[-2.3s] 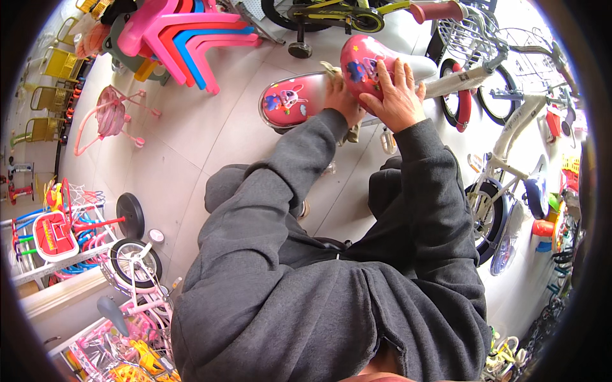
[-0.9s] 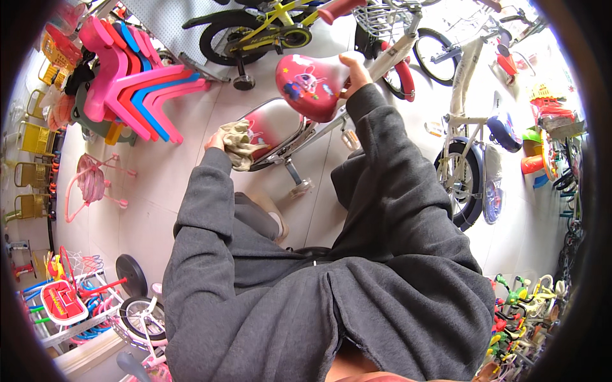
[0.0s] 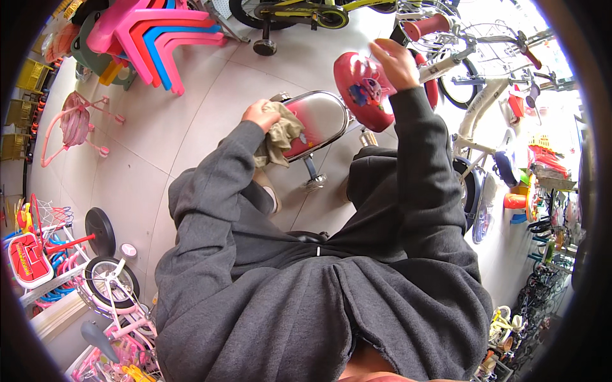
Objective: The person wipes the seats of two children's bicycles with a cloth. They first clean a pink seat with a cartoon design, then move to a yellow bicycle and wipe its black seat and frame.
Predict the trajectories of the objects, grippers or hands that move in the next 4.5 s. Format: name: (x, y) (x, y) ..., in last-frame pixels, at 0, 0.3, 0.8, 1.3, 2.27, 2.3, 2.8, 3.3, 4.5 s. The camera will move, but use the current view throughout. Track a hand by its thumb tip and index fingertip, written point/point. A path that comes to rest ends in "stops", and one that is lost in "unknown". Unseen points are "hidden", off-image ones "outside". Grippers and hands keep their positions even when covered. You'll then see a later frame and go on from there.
beige cleaning cloth: (278, 133) (286, 136) (288, 149) (270, 88) (294, 110) (299, 107) (356, 127) (285, 114) (292, 112)
white children's bicycle with pink cartoon seats: (368, 103) (367, 102) (375, 116) (368, 122) (369, 113) stops
left hand: (276, 116)/(272, 107) (282, 117)/(279, 104) (289, 132)/(291, 118) (269, 81)/(266, 61) (293, 117)/(304, 111) (300, 112)/(310, 104) (362, 125)/(365, 126) (295, 105)/(300, 101) (309, 95)/(300, 98)
right hand: (372, 46)/(377, 42) (336, 46)/(348, 58) (365, 66)/(371, 81) (380, 92)/(381, 94) (382, 97)/(382, 96) (382, 98)/(382, 97) (384, 99)/(383, 98) (385, 99)/(382, 96) (380, 94)/(380, 95)

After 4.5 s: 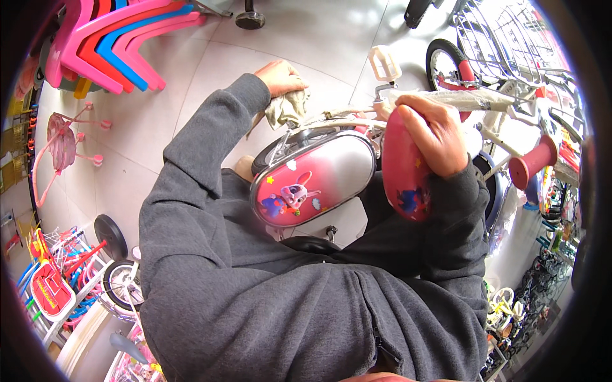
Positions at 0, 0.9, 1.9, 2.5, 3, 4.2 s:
beige cleaning cloth: (286, 106) (228, 163) (226, 134) (210, 88) (209, 91) (253, 125)
white children's bicycle with pink cartoon seats: (387, 137) (365, 121) (368, 91) (355, 66) (348, 71) (384, 82)
left hand: (305, 84)/(295, 87) (220, 130)/(213, 115) (223, 103)/(225, 104) (201, 58)/(205, 60) (200, 61)/(203, 62) (251, 91)/(253, 92)
right hand: (402, 109)/(401, 105) (428, 60)/(440, 49) (426, 53)/(419, 53) (418, 37)/(412, 37) (417, 39)/(407, 38) (442, 41)/(441, 36)

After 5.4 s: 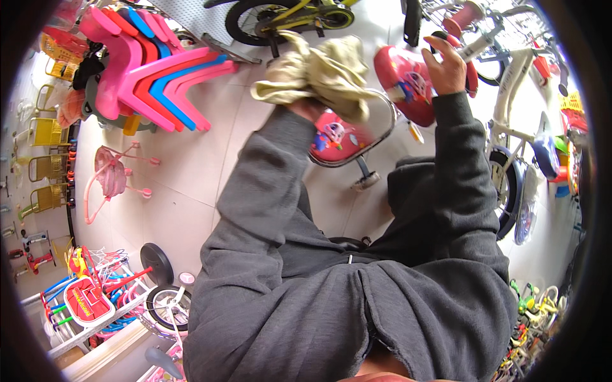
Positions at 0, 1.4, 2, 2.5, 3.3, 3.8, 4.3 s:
beige cleaning cloth: (320, 74) (321, 48) (340, 111) (339, 110) (407, 209) (412, 229) (378, 81)
white children's bicycle with pink cartoon seats: (402, 95) (429, 104) (412, 94) (407, 85) (459, 150) (474, 162) (480, 152)
left hand: (296, 53)/(322, 50) (318, 24)/(341, 33) (347, 108)/(351, 106) (346, 105)/(349, 104) (422, 200)/(422, 198) (431, 218)/(429, 219) (369, 40)/(396, 53)
right hand: (426, 49)/(427, 37) (404, 112)/(434, 102) (376, 134)/(381, 145) (376, 132)/(364, 133) (467, 217)/(450, 211) (471, 230)/(459, 226) (433, 133)/(433, 125)

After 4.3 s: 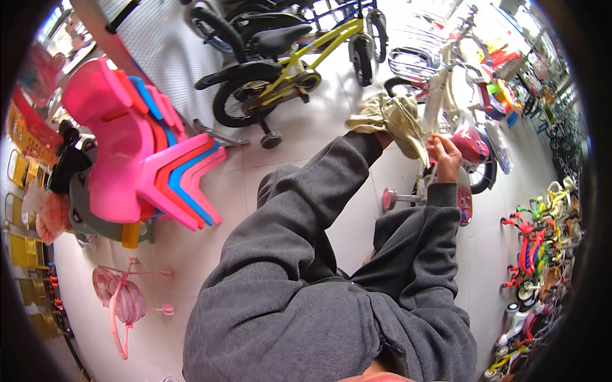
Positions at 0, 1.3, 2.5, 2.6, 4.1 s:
beige cleaning cloth: (394, 119) (314, 84) (309, 78) stops
left hand: (379, 92)/(400, 96) (319, 77)/(322, 73) outside outside (118, 7)/(104, 9)
right hand: (436, 137)/(432, 133) (346, 66)/(341, 66) (305, 65)/(302, 64) stops

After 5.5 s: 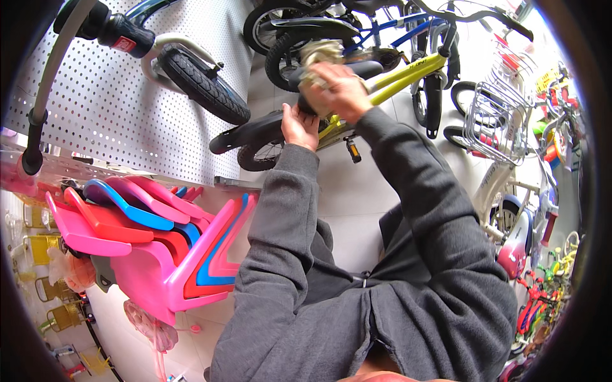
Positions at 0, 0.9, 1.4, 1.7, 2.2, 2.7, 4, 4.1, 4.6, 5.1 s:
beige cleaning cloth: (318, 69) (354, 69) (319, 83) (312, 95) (303, 109) (298, 113) (298, 185) (300, 176) (386, 128) (367, 149)
left hand: (282, 104)/(302, 96) (284, 110)/(303, 103) (294, 102)/(308, 99) (349, 115)/(319, 95) (344, 112)/(320, 97) (341, 109)/(331, 108) (299, 102)/(297, 98) (296, 102)/(293, 97) (300, 110)/(294, 104) (299, 96)/(289, 93)
right hand: (315, 89)/(314, 68) (348, 55)/(354, 58) (314, 112)/(314, 104) (330, 133)/(329, 131) (312, 112)/(314, 105) (298, 101)/(298, 94) (289, 181)/(283, 170) (298, 175)/(293, 163) (395, 117)/(395, 115) (378, 141)/(372, 139)

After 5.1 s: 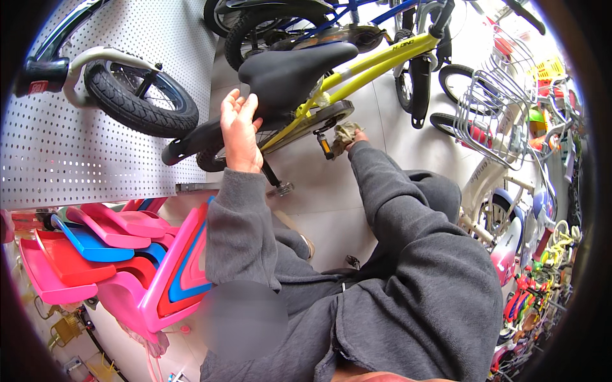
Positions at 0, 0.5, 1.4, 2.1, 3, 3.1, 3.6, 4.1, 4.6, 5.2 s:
beige cleaning cloth: (344, 137) (356, 108) (299, 135) (310, 132) (263, 162) (266, 161) (270, 167) (273, 164) (269, 175) (278, 185)
left hand: (251, 94)/(242, 89) (252, 89)/(249, 83) (261, 85)/(260, 78) (258, 91)/(257, 83) (261, 93)/(261, 85) (260, 92)/(262, 85) (263, 95)/(263, 86) (257, 93)/(262, 85) (262, 91)/(263, 82) (262, 95)/(261, 87)
right hand: (356, 128)/(350, 125) (351, 102)/(354, 100) (293, 157)/(291, 149) (290, 137)/(284, 127) (241, 177)/(235, 168) (242, 175)/(236, 164) (246, 185)/(240, 179) (265, 178)/(260, 173) (271, 190)/(262, 185) (278, 194)/(275, 191)

